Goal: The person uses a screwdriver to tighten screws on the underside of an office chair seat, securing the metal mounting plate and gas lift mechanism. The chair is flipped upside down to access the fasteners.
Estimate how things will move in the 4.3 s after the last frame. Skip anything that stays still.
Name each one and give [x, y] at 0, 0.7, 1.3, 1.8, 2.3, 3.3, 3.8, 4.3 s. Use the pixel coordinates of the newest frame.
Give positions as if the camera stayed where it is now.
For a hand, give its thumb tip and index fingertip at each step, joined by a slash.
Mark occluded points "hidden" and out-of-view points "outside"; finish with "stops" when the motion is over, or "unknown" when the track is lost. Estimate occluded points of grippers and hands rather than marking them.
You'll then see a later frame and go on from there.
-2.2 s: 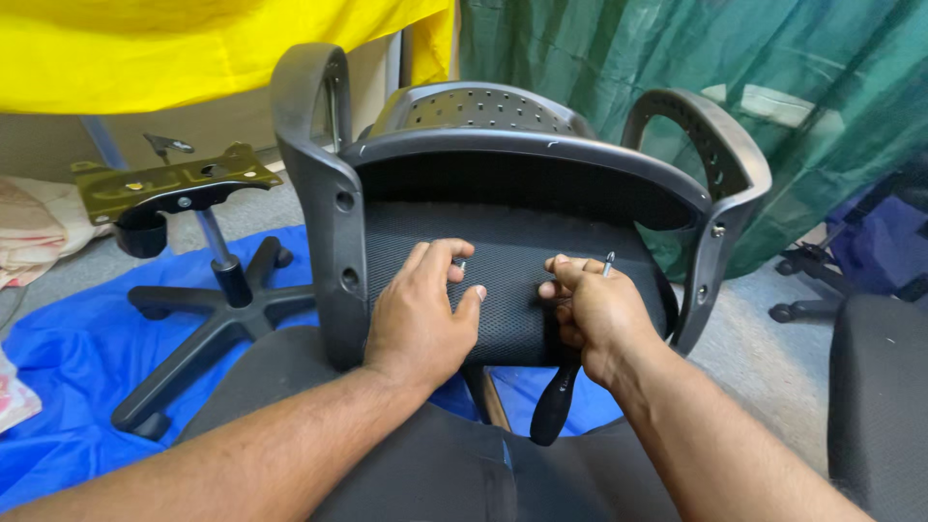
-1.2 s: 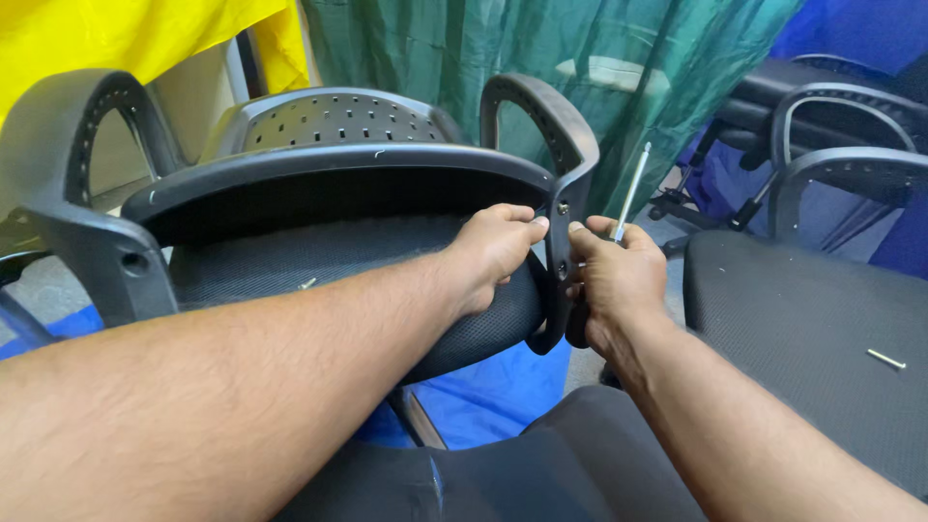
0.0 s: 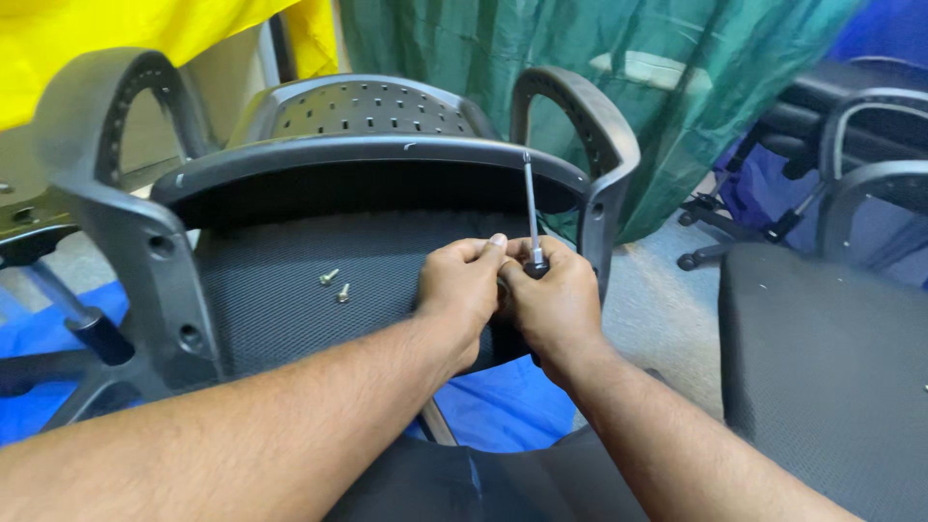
black-handled screwdriver: [536, 268] [650, 298] [638, 300] [579, 290] [473, 268] [500, 281] [483, 283] [486, 274]
small metal screw: [503, 276] [399, 268] [399, 268] [399, 268] hidden hidden hidden hidden
small metal screw: [593, 275] [593, 275] [603, 278] [542, 262] [509, 275] [454, 295] hidden hidden
left hand: [503, 237]/[515, 253] [547, 273]/[535, 236] [592, 278]/[594, 268] [516, 261]/[513, 242] [385, 288]/[370, 261] [436, 283]/[388, 221] [446, 262]/[420, 243] [387, 212]/[385, 223]
right hand: [499, 259]/[501, 258] [610, 281]/[624, 266] [603, 283]/[611, 275] [541, 276]/[547, 278] [438, 279]/[445, 271] [467, 279]/[468, 266] [461, 292]/[470, 299] [450, 268]/[452, 262]

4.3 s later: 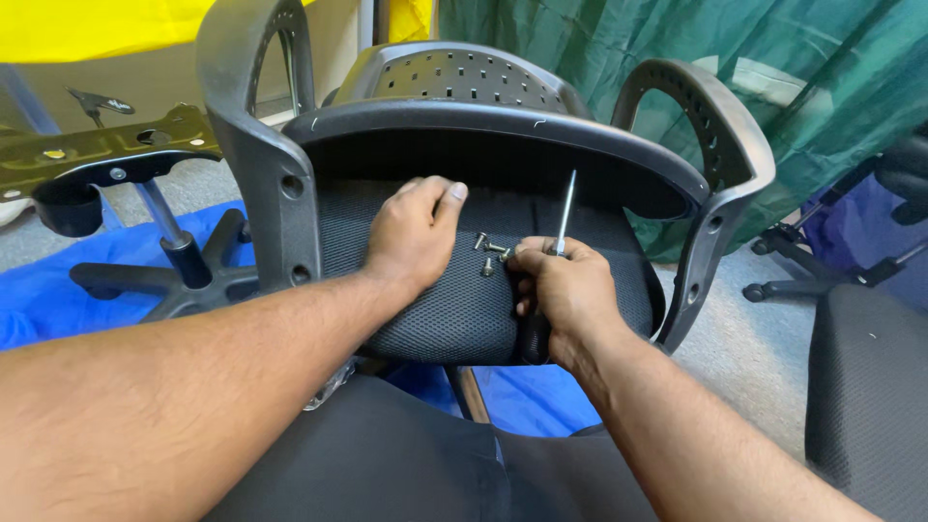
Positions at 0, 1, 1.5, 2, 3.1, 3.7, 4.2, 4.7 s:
black-handled screwdriver: [552, 264] [418, 283] [422, 280] [425, 279] [434, 288] [455, 295] [478, 289] [705, 353]
small bunch of metal screws: [490, 254] [489, 264] [489, 270] [495, 263] hidden hidden [595, 232] [806, 283]
left hand: [463, 183]/[456, 195] [427, 214]/[435, 256] [432, 214]/[441, 254] [433, 212]/[442, 252] [444, 220]/[448, 261] [471, 229]/[467, 272] [494, 223]/[499, 266] [751, 264]/[752, 306]
right hand: [517, 251]/[518, 245] [485, 274]/[469, 259] [503, 281]/[476, 257] [504, 288]/[488, 239] [490, 279]/[476, 264] [493, 265]/[491, 262] [615, 211]/[592, 208] [788, 258]/[783, 239]

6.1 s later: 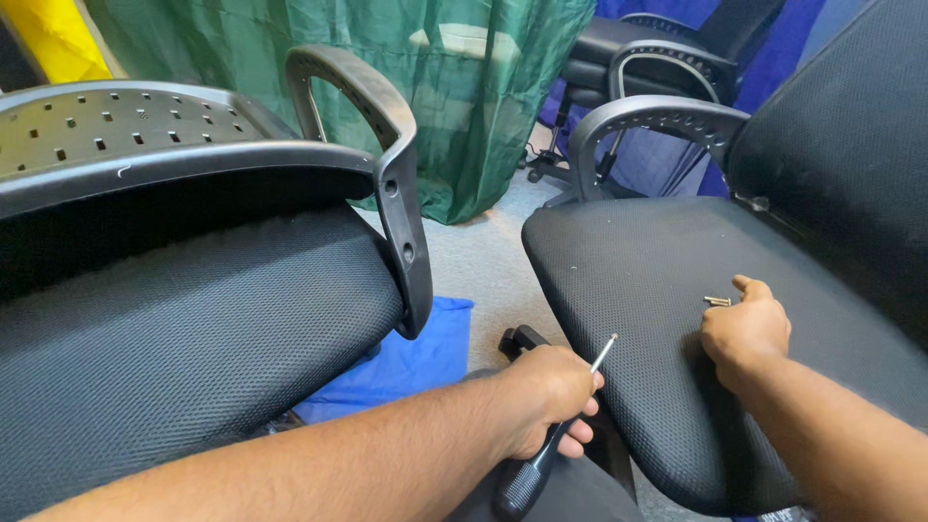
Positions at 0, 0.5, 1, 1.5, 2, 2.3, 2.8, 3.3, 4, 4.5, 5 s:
black-handled screwdriver: [558, 428] [501, 306] [331, 280] [321, 302] [323, 319] [317, 313] [220, 355] [152, 377] [140, 369] [152, 392] [144, 414]
perforated black chair backrest: [123, 162] [123, 162] [123, 162] [140, 179] [71, 95] outside hidden hidden hidden hidden hidden
office chair with mesh seat and armrests: [167, 341] [167, 341] [167, 341] [167, 341] [186, 323] [188, 301] [134, 311] [102, 333] [100, 341] [84, 377] [54, 399]
left hand: [595, 375]/[598, 388] [505, 263]/[506, 255] [146, 147]/[210, 225] [98, 136]/[164, 171] [104, 62]/[150, 85] outside unknown
right hand: [721, 315]/[744, 277] [516, 243]/[492, 260] [272, 277]/[293, 314] [278, 302]/[280, 325] [283, 330]/[288, 343] [281, 328]/[291, 338] [183, 378]/[223, 374] [109, 405]/[150, 367] [100, 402]/[148, 350] [112, 430]/[154, 371] [100, 452]/[134, 389]

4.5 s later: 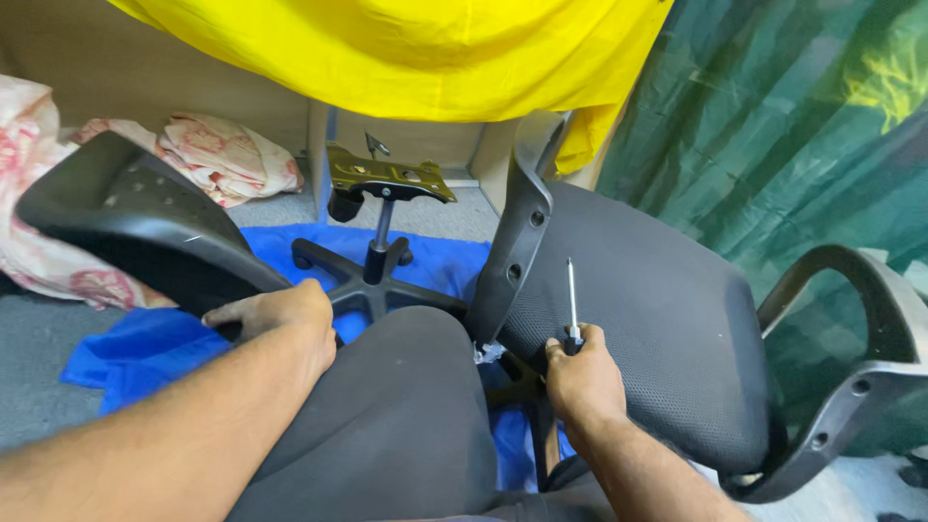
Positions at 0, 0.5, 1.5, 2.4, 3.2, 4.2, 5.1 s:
black-handled screwdriver: [574, 341] [566, 349] [617, 368] [830, 452] [748, 407] [653, 350] [682, 375]
perforated black chair backrest: [152, 232] [252, 292] [465, 307] [465, 307] [465, 307] [465, 307] hidden
office chair with mesh seat and armrests: [638, 319] [629, 318] [642, 316] [640, 310] [645, 298] [737, 341] [771, 361]
left hand: [314, 295]/[251, 295] [372, 309]/[345, 279] [544, 306]/[503, 286] [660, 399]/[647, 384] [625, 268]/[618, 294] [630, 339]/[593, 338] [660, 360]/[604, 342]
right hand: [550, 342]/[577, 330] [541, 348]/[567, 331] [590, 356]/[588, 368] [796, 431]/[817, 437] [726, 366]/[729, 410] [623, 344]/[648, 354] [651, 360]/[683, 372]

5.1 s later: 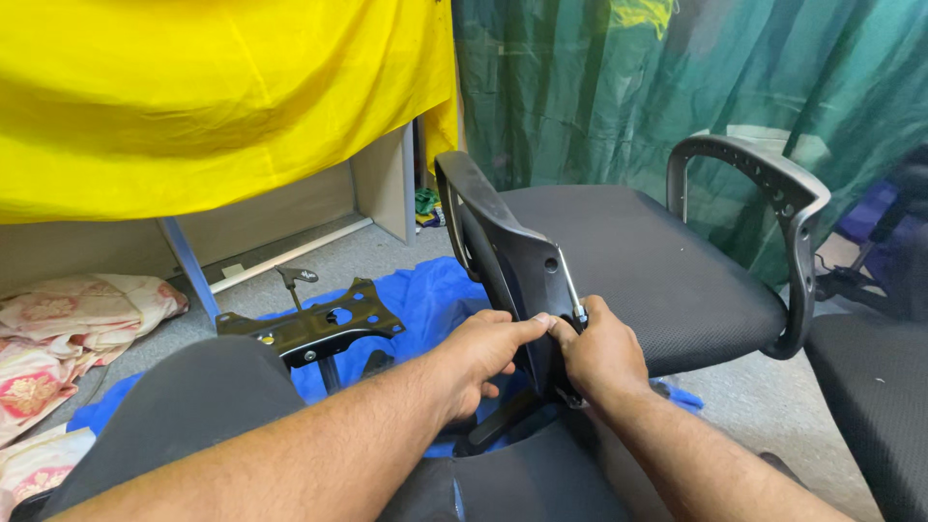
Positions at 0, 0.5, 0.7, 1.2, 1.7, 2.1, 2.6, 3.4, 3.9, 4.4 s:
black-handled screwdriver: [580, 318] [558, 332] [577, 329] [619, 365] [625, 354] [636, 336] [652, 335] hidden hidden hidden
office chair with mesh seat and armrests: [631, 276] [640, 256] [636, 266] [626, 262] [613, 250] [615, 248] [633, 239] [549, 287] [545, 266] [535, 193]
left hand: [548, 318]/[509, 319] [546, 276]/[500, 270] [547, 288]/[520, 267] [586, 371]/[592, 288] [545, 347]/[577, 271] [545, 328]/[568, 256] [588, 316]/[640, 240] [551, 349]/[592, 266] [561, 310]/[577, 246] [538, 212]/[514, 191]
right hand: [548, 318]/[582, 313] [533, 334]/[533, 310] [555, 327]/[554, 311] [618, 315]/[598, 336] [628, 302]/[607, 318] [615, 296]/[608, 311] [614, 320]/[631, 317] [567, 312]/[541, 318] [559, 296]/[535, 305] [593, 248]/[572, 263]

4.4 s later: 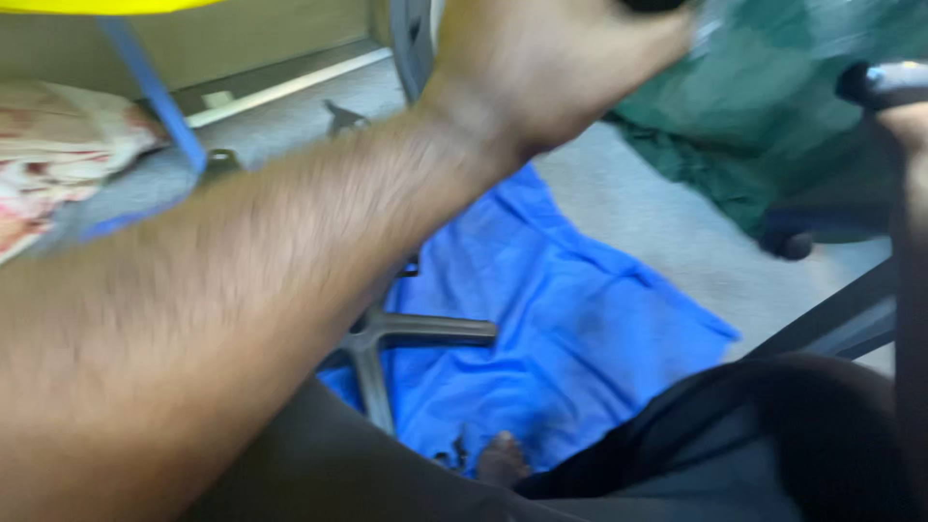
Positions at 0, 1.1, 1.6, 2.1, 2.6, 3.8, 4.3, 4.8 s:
black-handled screwdriver: hidden outside outside [388, 220] [433, 260] [455, 251] [509, 351] [559, 351]
office chair with mesh seat and armrests: [638, 7] [339, 264] [305, 302] [297, 272] [317, 273] [313, 251] [319, 257] [322, 252]
left hand: [668, 32]/outside [433, 363]/[438, 355] [503, 419]/[487, 419] [163, 282]/[154, 280] [266, 339]/[112, 340] [252, 317]/[242, 281] [251, 267]/[224, 269] [277, 275]/[243, 272]
right hand: [686, 128]/[648, 147] outside outside [359, 232]/[394, 208] [384, 290]/[403, 270] [421, 264]/[445, 222] [462, 416]/[467, 380] [506, 362]/[515, 352]

